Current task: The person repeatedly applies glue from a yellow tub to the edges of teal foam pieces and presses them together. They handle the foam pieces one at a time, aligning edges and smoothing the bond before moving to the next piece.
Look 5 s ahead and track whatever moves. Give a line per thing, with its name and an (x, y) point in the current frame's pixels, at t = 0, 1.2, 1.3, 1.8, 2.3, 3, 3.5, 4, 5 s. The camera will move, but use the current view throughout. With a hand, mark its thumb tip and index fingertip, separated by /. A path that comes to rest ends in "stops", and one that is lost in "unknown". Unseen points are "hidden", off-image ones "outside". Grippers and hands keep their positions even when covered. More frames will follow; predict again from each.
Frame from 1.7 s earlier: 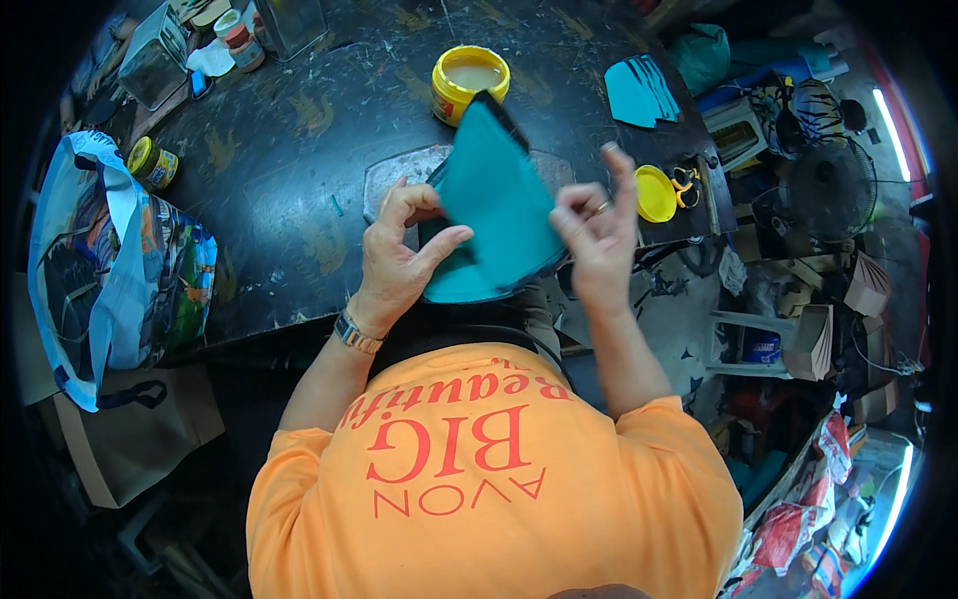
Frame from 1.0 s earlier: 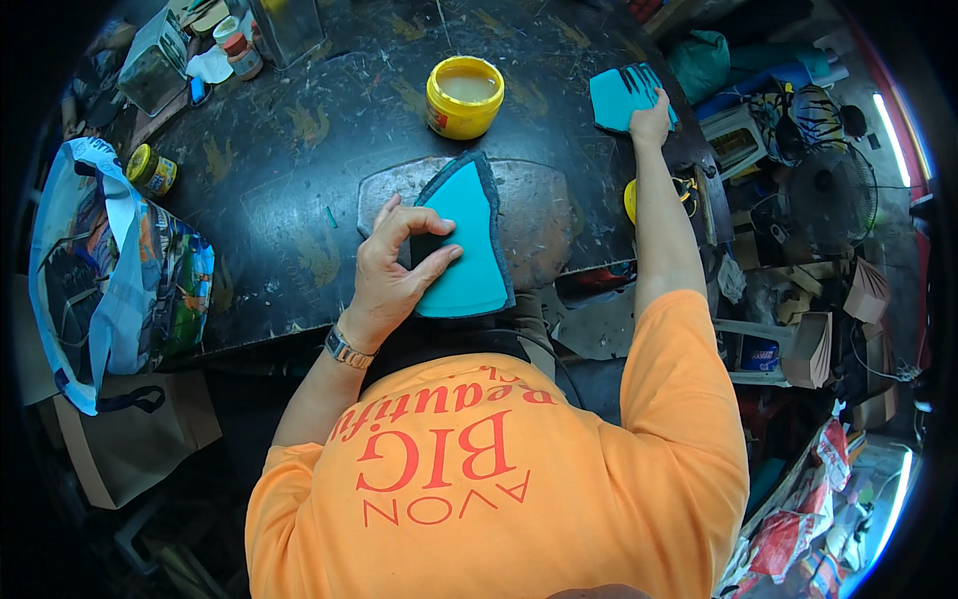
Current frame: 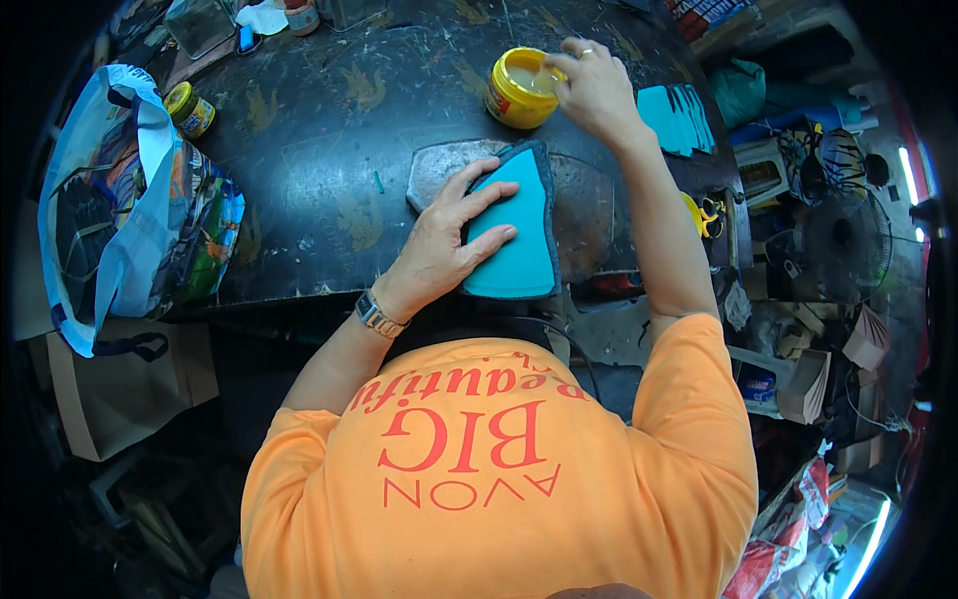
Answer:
teal foam piece: (513, 225) (513, 227) (515, 226) (511, 227) (511, 226) (504, 221) (630, 132) (647, 114) (645, 119)
teal foam piece: hidden hidden hidden hidden hidden (515, 201) (514, 229) stops
left hand: (508, 233)/(515, 187) (507, 233)/(509, 190) (508, 229)/(506, 192) (513, 221)/(498, 169) (516, 222)/(488, 162) (506, 238)/(495, 212) (510, 237)/(500, 223) (508, 241)/(498, 225) (513, 236)/(512, 197)
right hand: (558, 72)/(547, 56) (567, 228)/(539, 209) (574, 222)/(552, 200) (556, 170)/(518, 140) (564, 233)/(539, 200) (537, 267)/(604, 194) (650, 155)/(695, 119) (671, 126)/(692, 102) (546, 63)/(551, 43)

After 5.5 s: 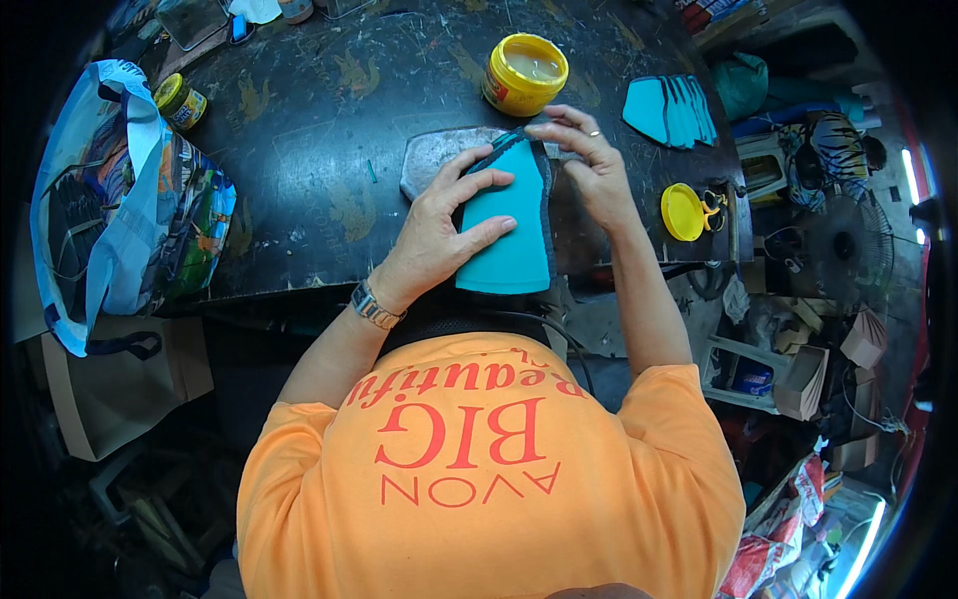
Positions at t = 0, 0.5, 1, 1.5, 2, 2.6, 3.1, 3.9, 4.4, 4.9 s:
teal foam piece: (507, 219) (505, 218) (505, 219) (504, 217) (505, 219) (504, 215) (503, 206) (564, 181) (619, 93) (622, 98)
teal foam piece: hidden hidden hidden hidden hidden hidden hidden (486, 224) (487, 202) (489, 203)
left hand: (510, 226)/(510, 180) (508, 225)/(508, 177) (506, 217)/(502, 180) (509, 213)/(485, 147) (510, 212)/(487, 153) (507, 210)/(478, 164) (494, 210)/(489, 177) (487, 209)/(486, 178) (486, 215)/(488, 189) (487, 231)/(499, 195)
right hand: (566, 164)/(530, 133) (554, 185)/(526, 147) (571, 193)/(554, 163) (554, 178)/(525, 136) (571, 221)/(559, 183) (550, 174)/(520, 135) (555, 236)/(614, 170) (594, 203)/(657, 163) (648, 94)/(675, 77) (641, 116)/(687, 95)

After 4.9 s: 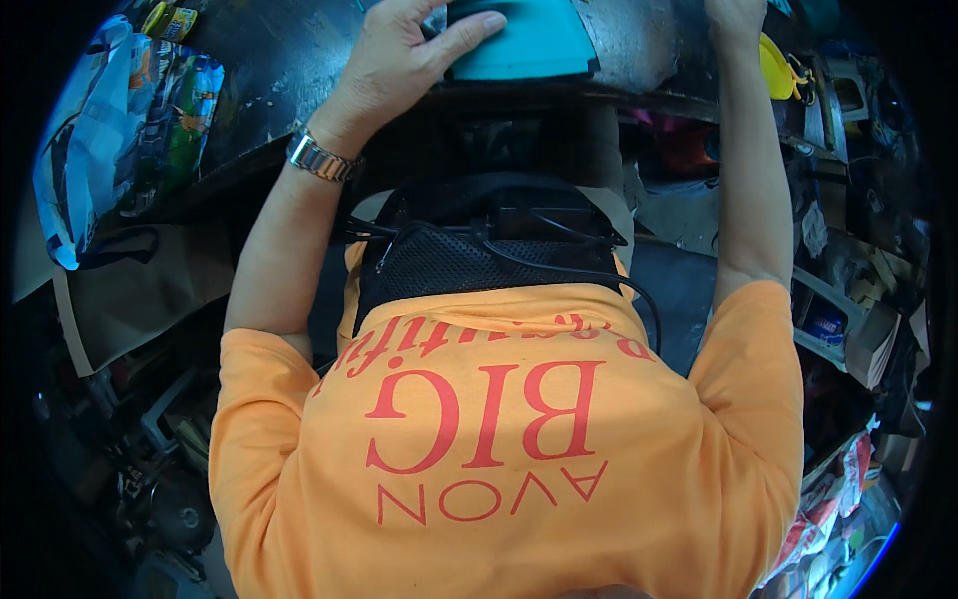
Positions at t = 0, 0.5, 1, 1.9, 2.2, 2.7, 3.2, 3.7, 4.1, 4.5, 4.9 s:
teal foam piece: (521, 37) (519, 34) (519, 34) (551, 49) (552, 43) (538, 39) (528, 44) (520, 45) (520, 48) (513, 42) (507, 26)
left hand: (496, 26)/outside (482, 10)/outside (410, 26)/outside (526, 38)/outside (521, 34)/outside (517, 30)/outside (514, 31)/outside (510, 22)/outside (512, 5)/outside outside outside
right hand: outside (684, 82)/(733, 26) (712, 55)/(710, 15) outside outside outside (605, 27)/outside outside (604, 12)/outside (605, 42)/outside (598, 42)/outside

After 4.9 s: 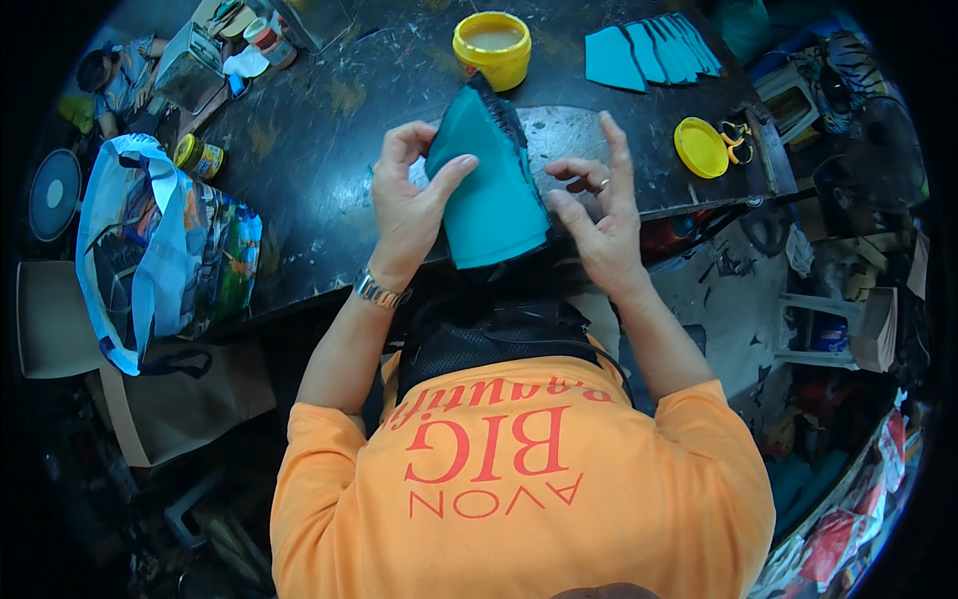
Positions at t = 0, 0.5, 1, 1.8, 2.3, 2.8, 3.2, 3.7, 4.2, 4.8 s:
teal foam piece: (488, 177) (578, 73) (592, 63) (591, 66) (589, 60) (589, 61) (604, 58) hidden hidden hidden
left hand: (472, 160)/(437, 132) (494, 183)/(470, 128) (443, 213)/(435, 180) (421, 203)/(420, 187) (422, 205)/(421, 188) (424, 204)/(421, 187) (398, 211)/(401, 189) (366, 313)/(398, 291) (349, 332)/(411, 288) (305, 405)/(368, 320)
right hand: (556, 197)/(603, 120) (623, 98)/(671, 45) (625, 70)/(657, 39) (662, 78)/(675, 54) (603, 81)/(634, 48) (625, 75)/(641, 45) (634, 66)/(660, 37) (602, 276)/(600, 256) (590, 270)/(574, 261) (635, 374)/(621, 262)

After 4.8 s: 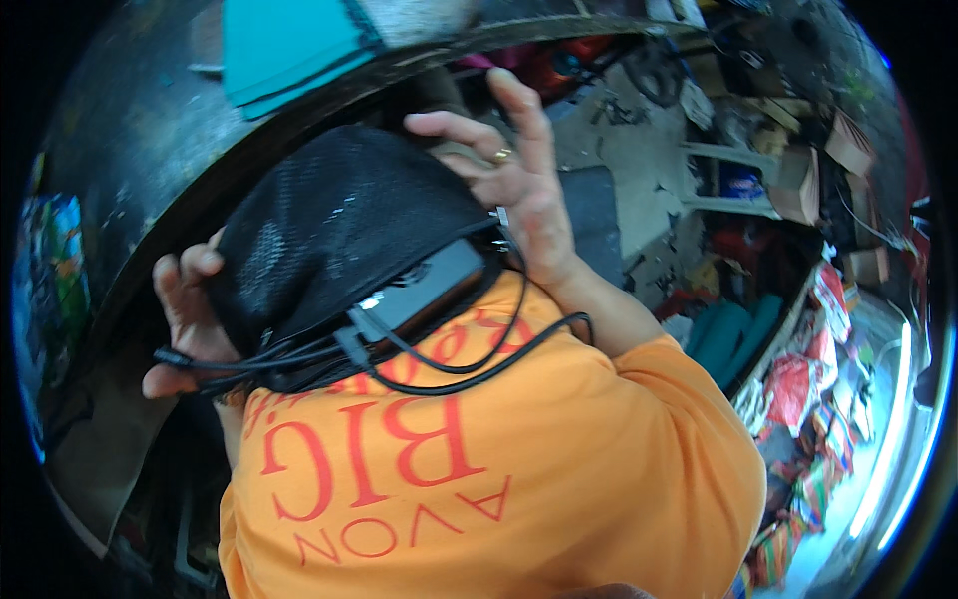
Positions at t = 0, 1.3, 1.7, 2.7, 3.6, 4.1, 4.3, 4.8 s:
teal foam piece: (293, 45) (293, 45) (293, 45) (304, 18) (296, 16) (295, 22) (292, 22) (288, 17)
left hand: (151, 403)/(168, 253) (203, 255)/(204, 229) (289, 177)/(229, 52) (356, 113)/outside (330, 77)/(284, 13) (312, 34)/(272, 14) (310, 30)/(273, 12) (304, 28)/(271, 11)
right hand: (557, 205)/(498, 67) outside outside outside outside outside outside outside

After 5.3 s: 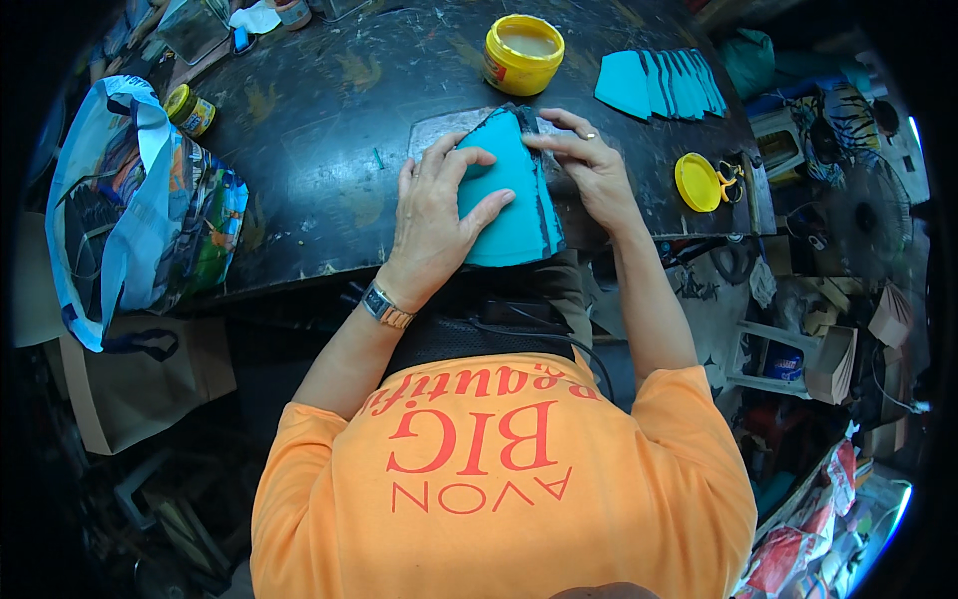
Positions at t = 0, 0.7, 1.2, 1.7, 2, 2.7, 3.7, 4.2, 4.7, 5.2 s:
teal foam piece: (503, 190) (539, 143) (614, 80) (604, 75) (588, 75) stops
teal foam piece: hidden (509, 247) (514, 191) (517, 188) (510, 186) (501, 187) stops
left hand: (508, 198)/(487, 160) (515, 183)/(494, 132) (522, 277)/(525, 196) (529, 278)/(530, 193) (491, 190)/(469, 130) (500, 187)/(469, 122) (506, 176)/(484, 131) (497, 176)/(480, 128) unknown
right hand: (559, 161)/(535, 122) (574, 188)/(617, 123) (630, 91)/(657, 64) (628, 87)/(657, 57) (614, 137)/(625, 107) (568, 48)/(555, 43) (556, 109)/(517, 87) (541, 130)/(505, 107) (560, 183)/(531, 159) (536, 119)/(503, 101)

